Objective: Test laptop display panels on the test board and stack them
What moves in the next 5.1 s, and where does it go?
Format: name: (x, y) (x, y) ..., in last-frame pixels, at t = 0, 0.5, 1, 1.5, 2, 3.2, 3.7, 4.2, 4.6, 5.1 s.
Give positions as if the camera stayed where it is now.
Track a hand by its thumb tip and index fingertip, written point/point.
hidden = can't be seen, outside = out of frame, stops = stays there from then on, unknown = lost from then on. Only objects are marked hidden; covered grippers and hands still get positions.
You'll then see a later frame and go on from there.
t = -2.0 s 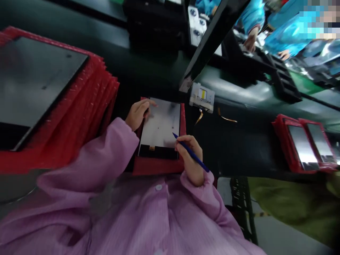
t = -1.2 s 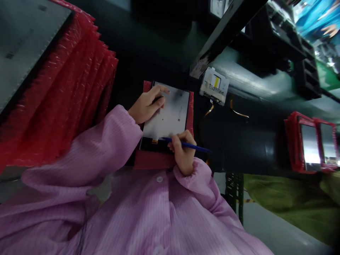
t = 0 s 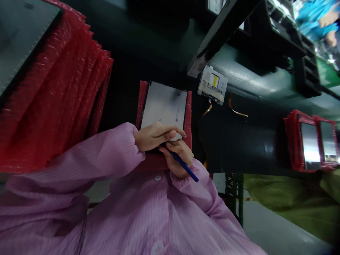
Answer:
blue pen: (182, 164) (145, 69) (124, 78) (126, 86) stops
long gold flex cable: (205, 115) (205, 115) (200, 143) (197, 122) (186, 111) (201, 104) (197, 107) (196, 111) (191, 114) (192, 114)
left hand: (178, 133)/(183, 136) (137, 76)/(139, 70) (132, 91)/(124, 81) (142, 102)/(152, 91) (155, 108)/(165, 99) (161, 161)/(160, 147) (170, 153)/(167, 139) (170, 141)/(168, 141) (167, 140)/(167, 140) (163, 153)/(171, 143)
right hand: (161, 148)/(166, 150) (182, 148)/(185, 140) (198, 158)/(201, 164) (199, 129)/(194, 125) (183, 120)/(177, 117) (193, 122)/(187, 122) (180, 130)/(178, 123) (178, 137)/(180, 133) (176, 137)/(173, 136) (175, 137)/(176, 139)

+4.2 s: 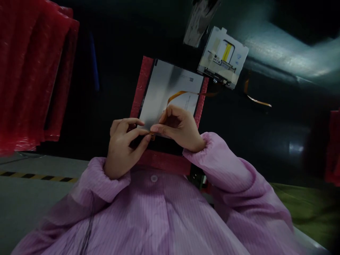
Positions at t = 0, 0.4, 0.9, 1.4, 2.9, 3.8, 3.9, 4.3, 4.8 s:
long gold flex cable: (180, 94) (173, 98) (178, 99) (178, 111) stops
left hand: (149, 134)/(150, 134) (146, 133)/(147, 133) (144, 148)/(151, 136) (143, 148)/(148, 140) (145, 151)/(148, 143) (145, 150)/(149, 141) stops
right hand: (151, 130)/(162, 124) (151, 130)/(152, 128) (155, 130)/(159, 133) (157, 131)/(153, 130) (155, 136)/(150, 133) (155, 135)/(151, 132) (155, 135)/(151, 132) (155, 136)/(151, 133) (156, 136)/(151, 136)

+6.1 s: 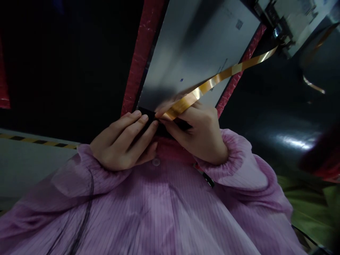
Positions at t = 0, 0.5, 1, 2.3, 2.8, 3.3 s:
display panel with silver back: (192, 60) (192, 60) (192, 60) (219, 55) (215, 55) (210, 55)
long gold flex cable: (216, 80) (217, 79) (217, 81) (256, 110) (254, 122) (253, 136)
right hand: (166, 118)/(157, 115) (165, 118)/(157, 115) (165, 119)/(155, 114) (186, 125)/(203, 98) unknown

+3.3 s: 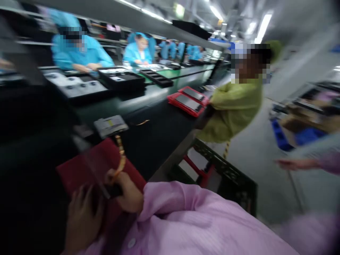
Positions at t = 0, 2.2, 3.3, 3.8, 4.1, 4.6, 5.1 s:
display panel with silver back: (93, 163) hidden (94, 167) (92, 167) (91, 166) (92, 166) (115, 165)
long gold flex cable: (122, 157) (116, 152) stops
left hand: (101, 201)/(107, 189) (102, 195)/(90, 186) (95, 183)/(90, 159) (96, 183)/(89, 160) (96, 183)/(89, 159) (97, 184)/(90, 158) (67, 173)/(68, 155)

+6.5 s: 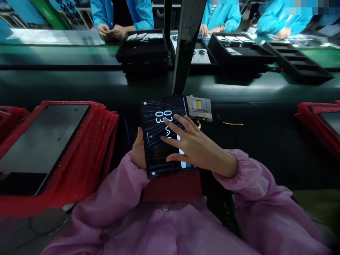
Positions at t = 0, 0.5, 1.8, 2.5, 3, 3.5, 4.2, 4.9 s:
clear protective film: hidden hidden hidden (186, 156) (187, 168) (179, 139) (174, 126) (177, 121)
left hand: (140, 126)/(164, 125) (141, 127)/(170, 129) (143, 130)/(169, 133) (142, 131)/(169, 134) (140, 132)/(162, 132) unknown
right hand: (168, 159)/(163, 139) (178, 170)/(185, 159) (194, 133)/(191, 119) (210, 167)/(208, 170) (228, 186)/(230, 192) (184, 146)/(186, 150) (191, 96)/(185, 100) (191, 114)/(186, 102)

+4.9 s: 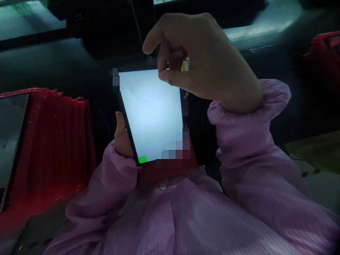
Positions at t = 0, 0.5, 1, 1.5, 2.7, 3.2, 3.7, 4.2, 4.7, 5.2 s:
display panel with silver back: (154, 115) (151, 112) (151, 111) (150, 111) (142, 109) (161, 127) (145, 142) (146, 141) (147, 138) (147, 137)
clear protective film: (142, 89) (170, 111) (176, 99) hidden hidden hidden hidden hidden hidden hidden
left hand: (117, 112)/(147, 103) (114, 111)/(140, 108) (114, 111)/(143, 108) (109, 110)/(147, 105) (103, 110)/(130, 102) (122, 112)/(127, 102) (129, 148)/(133, 114) (136, 149)/(137, 115) (135, 150)/(138, 116) (136, 150)/(140, 114)
right hand: (158, 71)/(149, 53) (188, 71)/(193, 79) (180, 58)/(188, 74) (144, 100)/(132, 58) (152, 93)/(148, 49) (158, 108)/(138, 64) (128, 129)/(115, 78) (176, 75)/(171, 75) stops

